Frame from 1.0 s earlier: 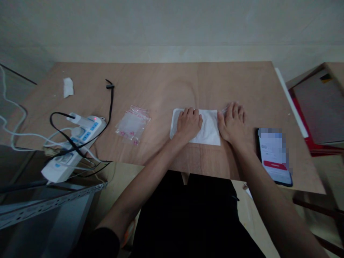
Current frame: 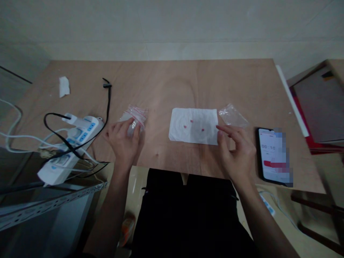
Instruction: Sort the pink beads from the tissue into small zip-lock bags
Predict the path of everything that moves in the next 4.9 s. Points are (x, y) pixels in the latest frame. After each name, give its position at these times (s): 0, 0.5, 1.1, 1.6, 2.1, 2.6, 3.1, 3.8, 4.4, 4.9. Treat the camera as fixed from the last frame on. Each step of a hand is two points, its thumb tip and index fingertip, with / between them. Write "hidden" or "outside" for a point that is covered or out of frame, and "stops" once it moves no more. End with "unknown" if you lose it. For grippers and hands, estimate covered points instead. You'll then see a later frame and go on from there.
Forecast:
small clear zip-lock bag: (132, 123) (183, 133) (198, 133) (202, 132) (199, 123) (199, 134) (196, 135) (194, 138) (198, 142) (199, 142)
left hand: (141, 125)/(138, 120) (188, 132)/(185, 127) (198, 129)/(196, 127) (201, 130)/(199, 129) (204, 132)/(201, 133) (189, 135)/(189, 137) (188, 135)/(188, 136) (184, 131)/(184, 132) (195, 141)/(194, 146) (193, 141)/(194, 146)
right hand: (218, 132)/(213, 127) (188, 135)/(187, 128) (205, 133)/(197, 125) (202, 140)/(198, 127) (202, 138)/(198, 134) (208, 134)/(204, 133) (201, 137)/(207, 133) (200, 148)/(197, 149) (206, 141)/(200, 142) (203, 138)/(202, 141)

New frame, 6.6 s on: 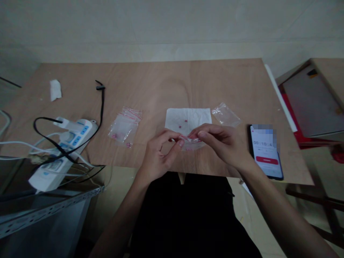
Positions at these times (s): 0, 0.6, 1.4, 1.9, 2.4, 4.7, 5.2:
small clear zip-lock bag: (191, 143) (190, 146) (181, 147) (190, 139) (185, 142) hidden (184, 137)
left hand: (183, 142)/(185, 140) (186, 134)/(188, 139) (182, 125)/(179, 133) (192, 132)/(186, 138) (184, 137)/(184, 145) (188, 119)/(188, 118) unknown
right hand: (194, 137)/(190, 139) (187, 135)/(188, 136) (196, 146)/(193, 129) (196, 142)/(193, 142) (184, 167)/(184, 123) unknown

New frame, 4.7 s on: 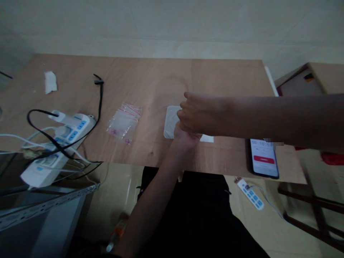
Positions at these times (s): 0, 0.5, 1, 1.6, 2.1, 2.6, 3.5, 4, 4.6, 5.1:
small clear zip-lock bag: hidden (187, 133) (190, 114) (188, 116) (190, 117) (233, 113) (220, 114) (227, 114) stops
small clear zip-lock bag: hidden hidden hidden hidden hidden hidden (127, 118) (149, 124) (179, 127) (186, 129)
pink beads: hidden hidden (191, 128) (188, 128) (187, 127) (187, 123) (187, 116) stops

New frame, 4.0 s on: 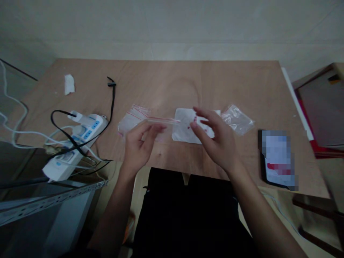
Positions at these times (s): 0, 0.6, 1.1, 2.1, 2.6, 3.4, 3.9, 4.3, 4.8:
small clear zip-lock bag: (160, 128) (196, 131) (206, 132) (216, 147) (216, 150) (241, 117) stops
left hand: (157, 124)/(163, 130) (192, 130)/(193, 132) (199, 135)/(199, 141) (190, 130)/(189, 144) unknown
right hand: (193, 125)/(190, 113) (195, 142)/(188, 134) (199, 139)/(192, 140) (199, 161)/(200, 135) (205, 118)/(214, 140) (239, 105)/(252, 89) (230, 118)/(243, 104) (233, 118)/(241, 103) (235, 119)/(235, 105)

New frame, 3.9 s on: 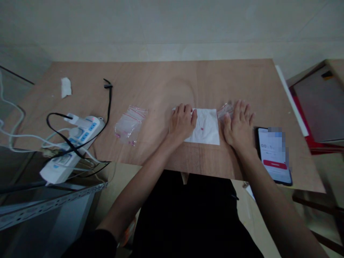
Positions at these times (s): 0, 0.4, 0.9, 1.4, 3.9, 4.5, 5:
small clear zip-lock bag: (130, 125) (134, 121) (132, 125) (137, 117) (203, 116) (234, 116) (233, 114)
small clear zip-lock bag: hidden hidden hidden hidden (129, 124) (129, 124) (134, 118)
left hand: (193, 110)/(189, 112) (131, 113)/(129, 122) (130, 119)/(128, 125) (138, 116)/(139, 125) unknown
right hand: (225, 116)/(238, 102) (228, 116)/(235, 101) (230, 117)/(230, 103) (217, 115)/(206, 113) (198, 111)/(196, 97) (221, 118)/(228, 108) (227, 116)/(238, 101)

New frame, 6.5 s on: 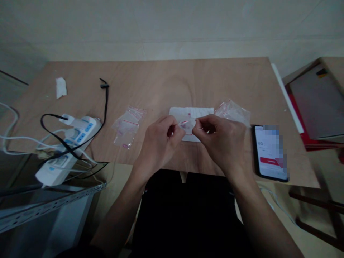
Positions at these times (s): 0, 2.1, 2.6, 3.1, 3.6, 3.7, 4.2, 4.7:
small clear zip-lock bag: (185, 127) (188, 120) (231, 115) stops
small clear zip-lock bag: (126, 132) (126, 132) (126, 132) (126, 132) (128, 125) (128, 124) (141, 125) (177, 130)
left hand: (177, 127)/(175, 136) (187, 115)/(190, 120) (196, 113)/(194, 117) (163, 106)/(163, 114) (132, 124)/(131, 133) (131, 127)/(128, 135) (139, 125)/(140, 132) (172, 134)/(172, 142)
right hand: (195, 121)/(193, 124) (190, 98)/(193, 94) (217, 119)/(230, 107) (222, 116)/(238, 101) (227, 117)/(237, 101) (227, 117)/(237, 102) (197, 125)/(188, 123) (185, 129)/(180, 134)

